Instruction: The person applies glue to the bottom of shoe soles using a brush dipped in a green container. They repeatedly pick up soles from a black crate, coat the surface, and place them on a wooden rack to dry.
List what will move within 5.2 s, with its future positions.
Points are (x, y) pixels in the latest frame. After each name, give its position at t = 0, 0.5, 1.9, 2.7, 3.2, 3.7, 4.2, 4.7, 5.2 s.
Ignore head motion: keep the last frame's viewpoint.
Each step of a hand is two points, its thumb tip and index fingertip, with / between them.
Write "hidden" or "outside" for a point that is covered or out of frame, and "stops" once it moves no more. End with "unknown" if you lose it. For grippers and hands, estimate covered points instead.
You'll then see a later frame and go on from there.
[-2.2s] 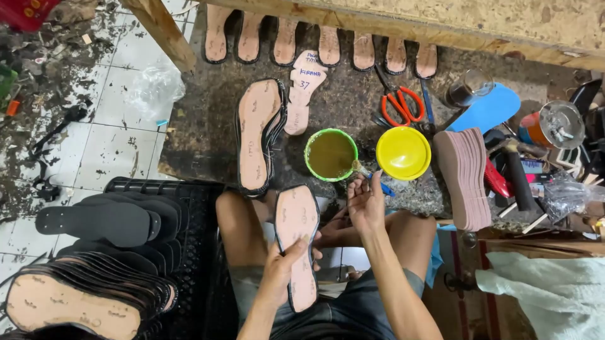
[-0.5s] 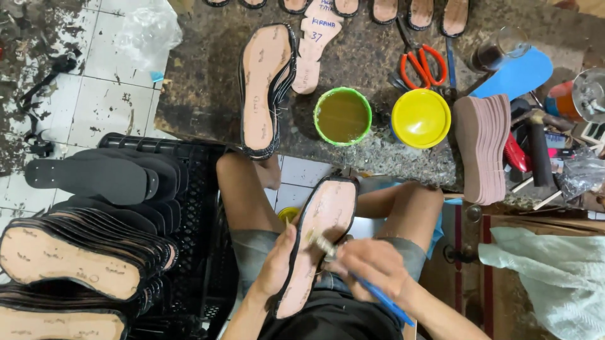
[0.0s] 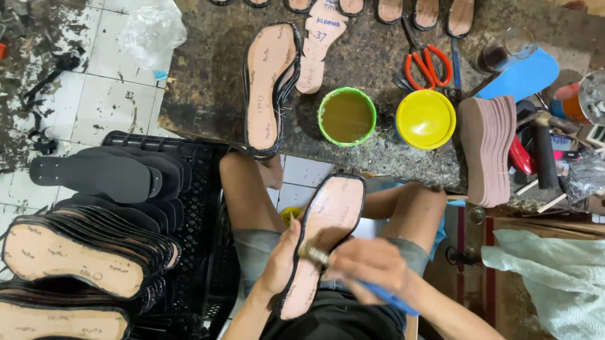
blue-handled glue brush: (359, 280) (350, 259) (389, 203) (336, 291) (334, 271) (346, 302) (340, 301) (361, 268) (347, 201)
tan sandal sole with black edging: (320, 244) (306, 232) (295, 244) (299, 222) (303, 216) (298, 207) (298, 200) (314, 222) (305, 137)
left hand: (298, 222)/(327, 205) (285, 205)/(319, 215) (270, 228)/(307, 216) (278, 212)/(303, 195) (277, 198)/(310, 185) (268, 186)/(314, 178) (270, 181)/(310, 167) (291, 206)/(323, 192) (282, 145)/(276, 114)
right hand: (348, 262)/(338, 253) (342, 241)/(333, 228) (360, 199)/(361, 198) (323, 277)/(315, 269) (325, 278)/(314, 270) (331, 300)/(318, 282) (318, 291)/(312, 280) (351, 249)/(336, 244) (311, 236)/(337, 178)

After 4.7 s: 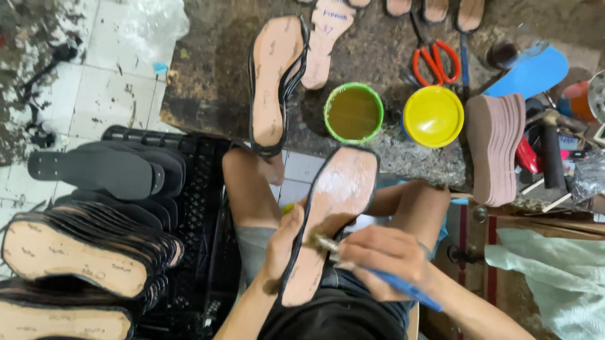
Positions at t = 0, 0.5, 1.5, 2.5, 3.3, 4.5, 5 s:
blue-handled glue brush: (376, 271) (360, 202) outside (405, 133) (402, 235) (397, 254) (403, 250)
tan sandal sole with black edging: (326, 223) (317, 135) outside hidden hidden hidden hidden
tan sandal sole with black edging: (272, 80) (272, 80) (269, 59) (305, 210) (330, 243) (310, 240) (311, 238)
left hand: (302, 206)/(335, 192) (293, 143)/(286, 111) (284, 90)/(265, 67) (288, 195)/(308, 182) (309, 236)/(329, 207) (278, 226)/(332, 234) (283, 227)/(318, 212)
right hand: (367, 251)/(350, 246) (323, 237)/(350, 177) outside (398, 127)/(396, 128) (380, 221)/(376, 215) (381, 254)/(373, 243) (382, 241)/(378, 225)

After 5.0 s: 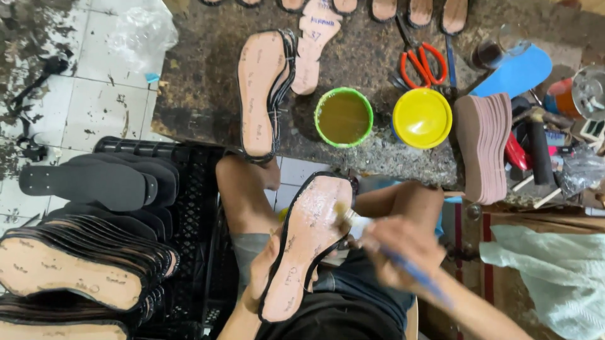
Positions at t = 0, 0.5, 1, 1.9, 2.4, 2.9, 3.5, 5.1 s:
blue-handled glue brush: (392, 255) (362, 257) (392, 140) (357, 258) (370, 281) (367, 276) (402, 218) hidden
tan sandal sole with black edging: (303, 246) (301, 228) (298, 224) (319, 212) (312, 206) (322, 212) (324, 224) hidden
tan sandal sole with black edging: (259, 93) (259, 93) (259, 93) (259, 93) (259, 93) (259, 93) (259, 93) (262, 70)
left hand: (276, 235)/(310, 219) (280, 212)/(295, 194) (283, 216)/(302, 205) (299, 206)/(324, 188) (286, 196)/(323, 186) (296, 207)/(323, 185) (298, 232)/(307, 234) (274, 96)/(252, 69)
right hand: (372, 246)/(368, 231) (346, 246)/(331, 242) (373, 140)/(374, 134) (338, 250)/(333, 253) (343, 286)/(337, 278) (351, 275)/(337, 267) (376, 219)/(370, 211) unknown

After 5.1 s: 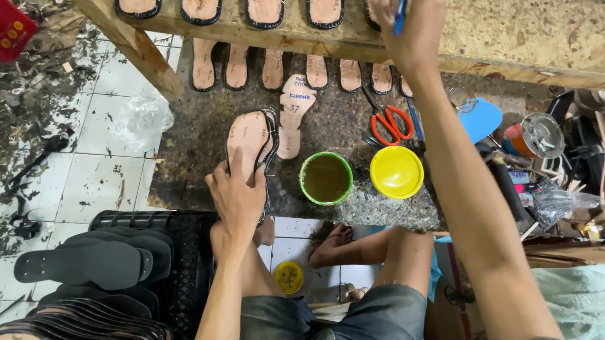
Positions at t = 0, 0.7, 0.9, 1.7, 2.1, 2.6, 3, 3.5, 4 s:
blue-handled glue brush: hidden (357, 193) (372, 198) (386, 273) (384, 291) (399, 280) (374, 338) (357, 317) (346, 190)
tan sandal sole with black edging: (248, 151) (298, 269) (298, 273) (322, 309) (323, 313) (310, 311) (307, 299) (304, 293) (295, 283)
left hand: (259, 170)/(239, 149) (283, 254)/(307, 246) (279, 264)/(306, 253) (301, 299)/(313, 267) (300, 310)/(311, 310) (281, 305)/(308, 278) (276, 292)/(305, 271) (277, 281)/(299, 257) (281, 275)/(288, 256)

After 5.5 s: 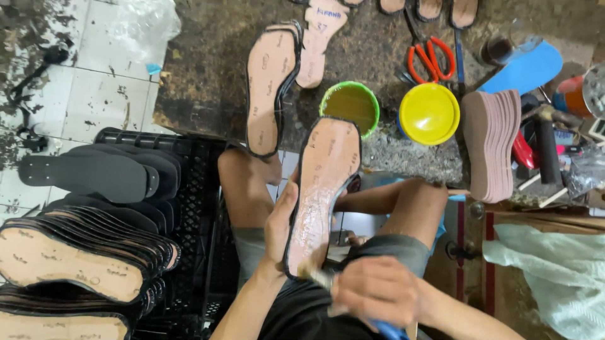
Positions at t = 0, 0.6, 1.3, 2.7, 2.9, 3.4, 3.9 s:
blue-handled glue brush: (357, 304) (396, 263) (393, 258) outside (460, 95) (414, 133) (429, 144)
tan sandal sole with black edging: (320, 196) (343, 217) (326, 183) outside outside hidden hidden
tan sandal sole with black edging: (267, 92) (267, 92) (267, 92) (267, 92) (275, 74) (270, 90) (307, 217)
left hand: (295, 186)/(314, 158) (306, 210)/(337, 186) (296, 182)/(308, 152) (360, 99)/(352, 82) (311, 96)/(293, 76) (291, 126)/(252, 97) (293, 199)/(324, 193)
right hand: (357, 294)/(341, 293) (377, 248)/(367, 235) (373, 259)/(353, 243) outside (440, 82)/(444, 70) (389, 127)/(391, 121) (414, 138)/(406, 156)

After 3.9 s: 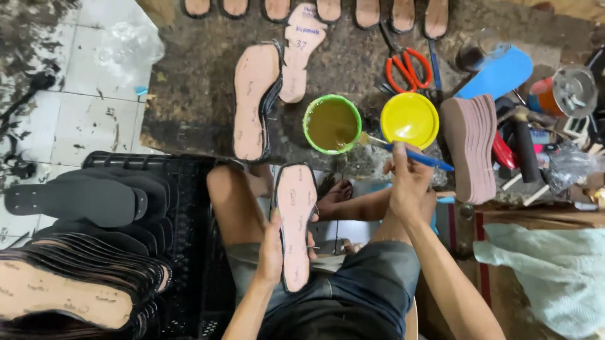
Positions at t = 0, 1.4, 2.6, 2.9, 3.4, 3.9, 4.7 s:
blue-handled glue brush: (406, 152) (364, 279) (412, 224) (386, 256) (400, 273) (354, 311) (341, 315)
tan sandal sole with black edging: (295, 227) (320, 239) (315, 242) (303, 241) (309, 242) (301, 224) (308, 222)
left hand: (278, 211)/(310, 203) (296, 226)/(322, 201) (281, 228)/(324, 226) (266, 226)/(314, 248) (273, 234)/(303, 215) (268, 208)/(313, 208) (280, 198)/(326, 193)
right hand: (392, 147)/(386, 164) (342, 283)/(335, 274) (380, 227)/(382, 219) (378, 249)/(369, 225) (393, 239)/(402, 244) (347, 317)/(326, 307) (334, 324)/(322, 317)

